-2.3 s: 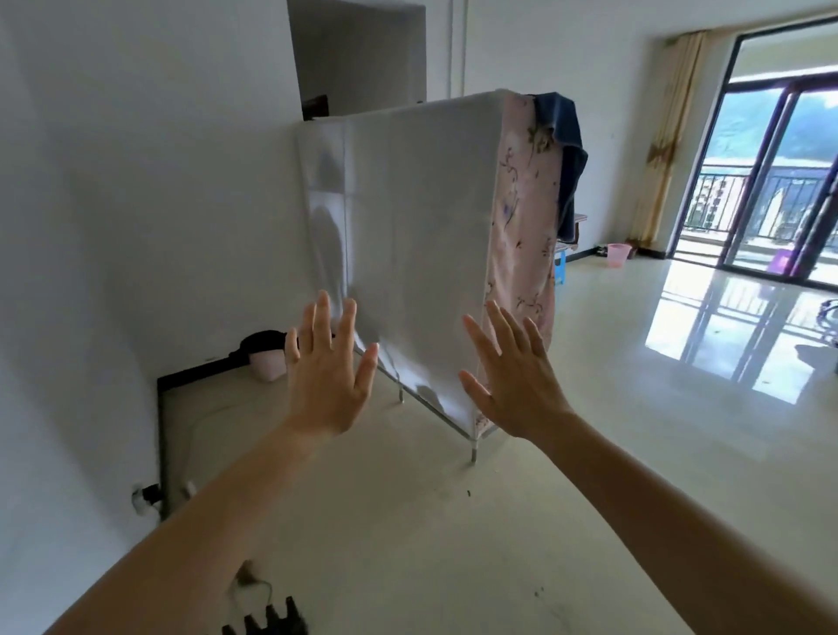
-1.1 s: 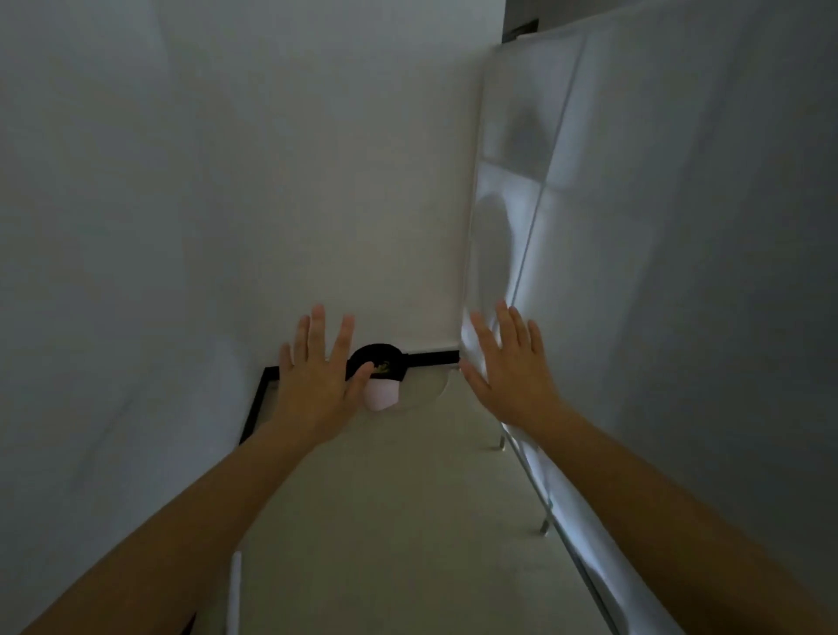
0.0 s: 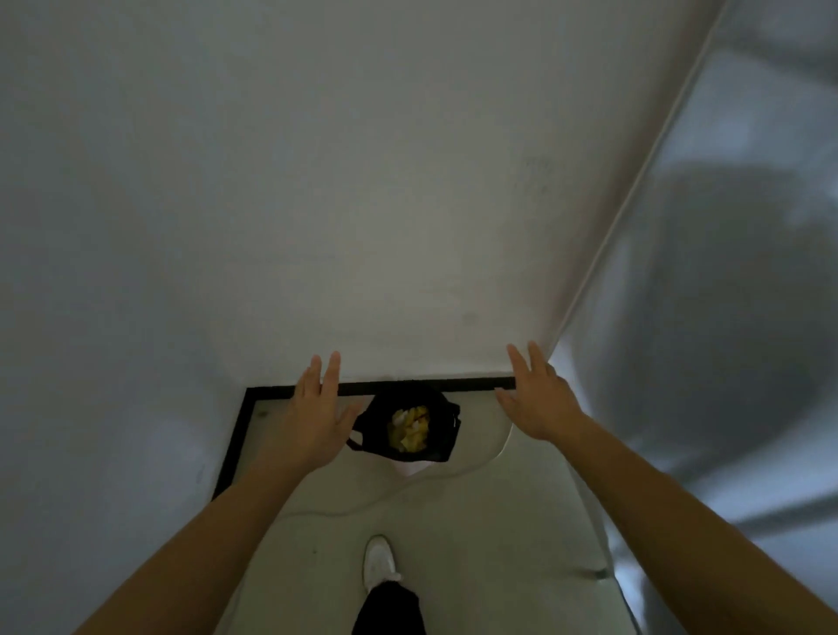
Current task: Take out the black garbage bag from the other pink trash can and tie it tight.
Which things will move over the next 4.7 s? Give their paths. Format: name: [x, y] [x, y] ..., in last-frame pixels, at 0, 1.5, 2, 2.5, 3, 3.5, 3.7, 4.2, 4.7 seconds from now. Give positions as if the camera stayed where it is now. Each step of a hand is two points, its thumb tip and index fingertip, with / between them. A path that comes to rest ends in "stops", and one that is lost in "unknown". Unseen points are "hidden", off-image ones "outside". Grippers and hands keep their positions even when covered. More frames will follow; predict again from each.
black garbage bag with food scraps: [407, 424] [433, 409] [435, 384] [424, 363] [360, 340] [303, 396] [312, 421] [323, 441] [328, 450]
left hand: [357, 400]/[328, 353] [386, 402]/[386, 408] [411, 367]/[411, 366] [377, 352]/[373, 348] [296, 326]/[292, 314] [261, 387]/[252, 381] [273, 406]/[261, 403] [311, 447]/[278, 429] [311, 405]/[314, 408]
right hand: [496, 387]/[515, 344] [479, 406]/[478, 415] [461, 364]/[462, 365] [449, 331]/[454, 334] [385, 292]/[390, 298] [337, 364]/[343, 367] [340, 390]/[347, 392] [337, 448]/[361, 415] [338, 414]/[344, 406]

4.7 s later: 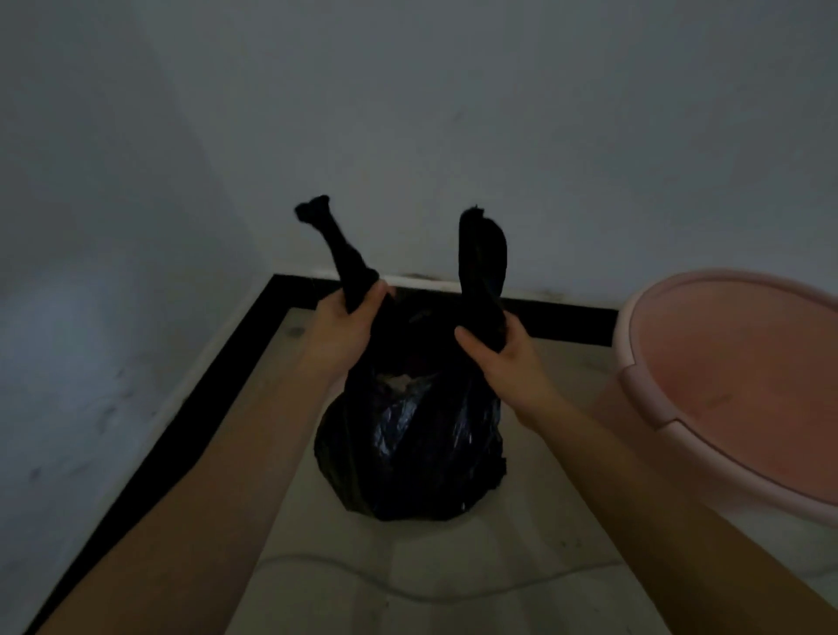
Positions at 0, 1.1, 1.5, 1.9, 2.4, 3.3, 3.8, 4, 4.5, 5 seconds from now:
black garbage bag with food scraps: [411, 426] [441, 504] [438, 463] [430, 455] [434, 456] [429, 443] [444, 443] [449, 437] [462, 424] [457, 433]
left hand: [385, 283]/[390, 297] [455, 322]/[445, 376] [399, 289]/[427, 298] [406, 301]/[418, 319] [389, 295]/[404, 316] [276, 377]/[312, 389] [407, 390]/[399, 394] [408, 363]/[414, 379] [392, 363]/[414, 385] [427, 376]/[437, 385]
right hand: [458, 326]/[472, 313] [481, 285]/[458, 296] [492, 322]/[475, 307] [466, 362]/[466, 314] [458, 382]/[452, 390] [556, 376]/[539, 399] [485, 387]/[485, 395] [491, 353]/[484, 351] [540, 355]/[521, 366] [482, 379]/[480, 388]

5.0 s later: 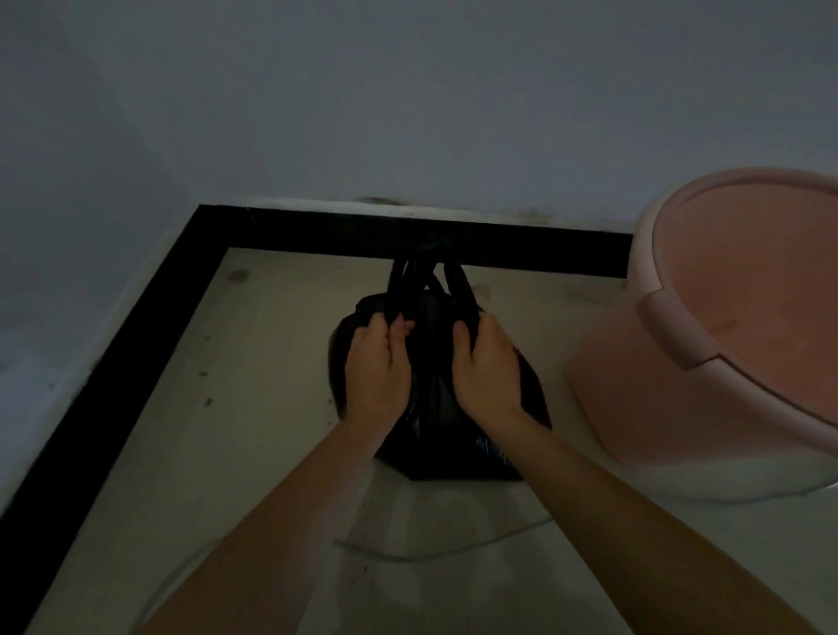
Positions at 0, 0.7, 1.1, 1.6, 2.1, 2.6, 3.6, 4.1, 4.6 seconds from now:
black garbage bag with food scraps: [435, 386] [434, 390] [447, 363] [451, 404] [435, 404] [437, 416] [427, 387] [431, 389] [422, 437]
left hand: [396, 322]/[408, 332] [388, 324]/[403, 340] [348, 268]/[378, 284] [436, 308]/[434, 296] [378, 282]/[381, 303] [437, 366]/[437, 337] [347, 288]/[356, 328] [396, 343]/[352, 327] [374, 336]/[367, 327]
right hand: [461, 322]/[459, 332] [468, 317]/[462, 331] [519, 273]/[504, 286] [456, 314]/[465, 326] [451, 338]/[451, 330] [439, 345]/[442, 354] [480, 278]/[486, 297] [460, 334]/[457, 310] [434, 360]/[425, 355]

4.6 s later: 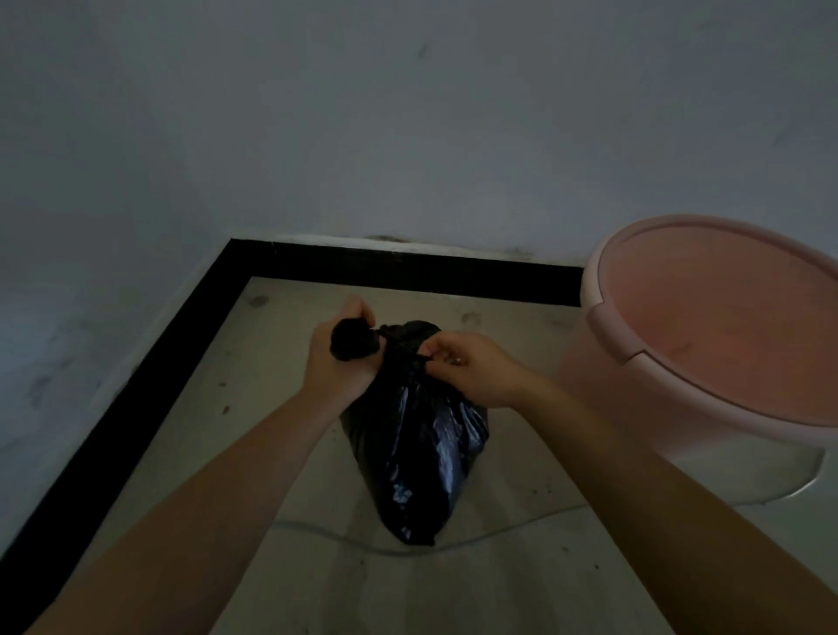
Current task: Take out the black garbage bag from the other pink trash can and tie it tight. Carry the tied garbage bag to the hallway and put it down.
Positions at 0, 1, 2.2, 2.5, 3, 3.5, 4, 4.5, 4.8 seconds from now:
black garbage bag with food scraps: [414, 429] [412, 423] [416, 378] [400, 265] hidden hidden hidden hidden hidden
left hand: [376, 343]/[370, 334] [409, 350]/[393, 329] [378, 356]/[378, 350] [316, 234]/[318, 235] unknown
right hand: [426, 364]/[419, 361] [426, 334]/[414, 326] [458, 350]/[479, 326] [464, 219]/[496, 194] unknown

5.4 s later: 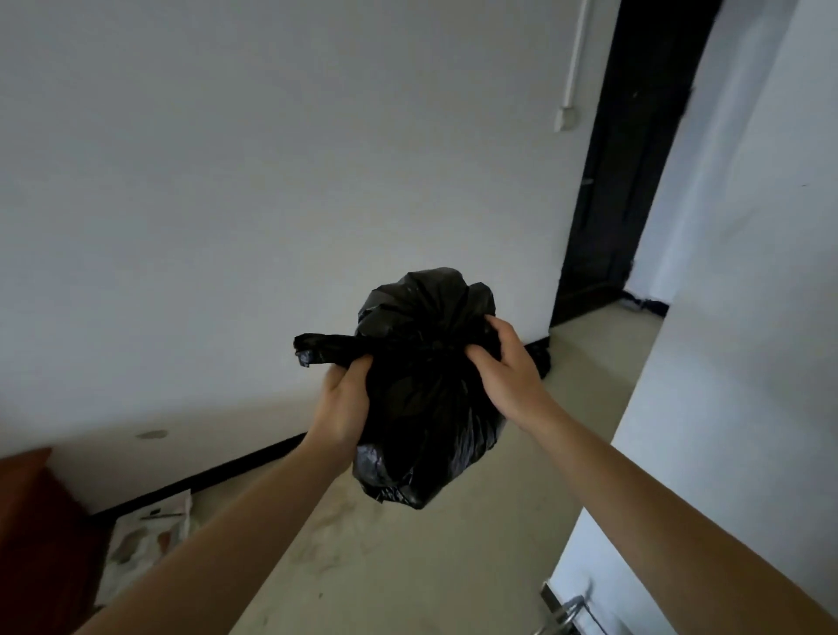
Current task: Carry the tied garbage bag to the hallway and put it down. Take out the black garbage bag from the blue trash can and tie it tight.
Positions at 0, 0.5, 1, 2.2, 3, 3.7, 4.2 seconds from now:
black garbage bag with food scraps: [426, 384] [478, 285] [490, 221] [527, 329] [506, 371] [506, 371] hidden
left hand: [372, 353]/[391, 353] [450, 246]/[460, 246] [467, 188]/[474, 187] [513, 282]/[509, 287] [501, 318]/[497, 317] [475, 217]/[466, 207] [320, 198]/[298, 181]
right hand: [466, 338]/[475, 312] [502, 246]/[510, 236] [506, 188]/[517, 180] [547, 298]/[546, 300] [530, 334]/[532, 334] [501, 223]/[504, 213] [344, 199]/[338, 180]

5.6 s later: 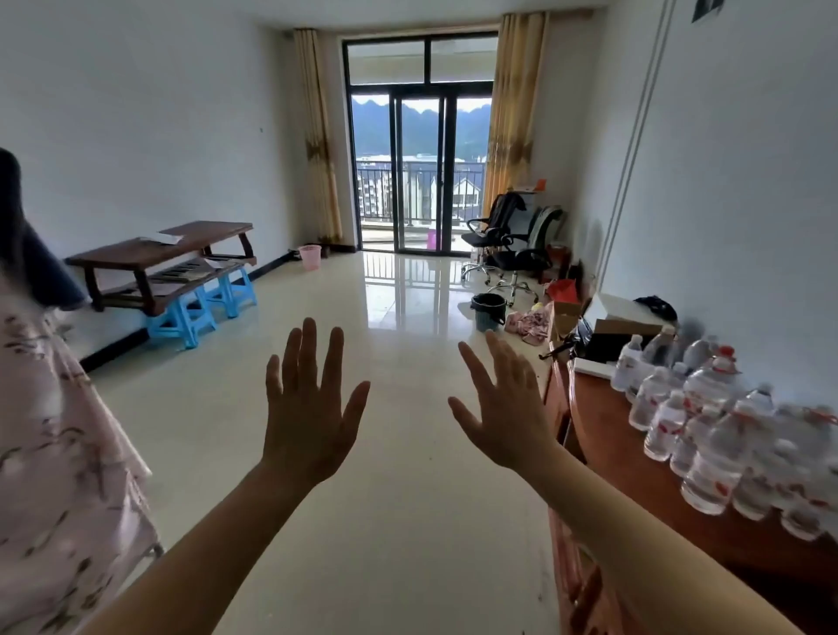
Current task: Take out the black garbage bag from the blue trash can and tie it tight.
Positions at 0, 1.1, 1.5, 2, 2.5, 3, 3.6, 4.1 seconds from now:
left hand: [364, 384]/[335, 328] [456, 217]/[448, 202] [454, 196]/[448, 185] [479, 205]/[477, 195] [480, 204]/[478, 199] [482, 221]/[480, 217] [474, 285]/[469, 293] [473, 302]/[478, 300]
right hand: [453, 399]/[468, 343] [486, 231]/[496, 210] [486, 207]/[494, 189] [502, 213]/[510, 200] [500, 213]/[506, 206] [502, 228]/[510, 226] [498, 291]/[510, 297] [496, 296]/[494, 302]

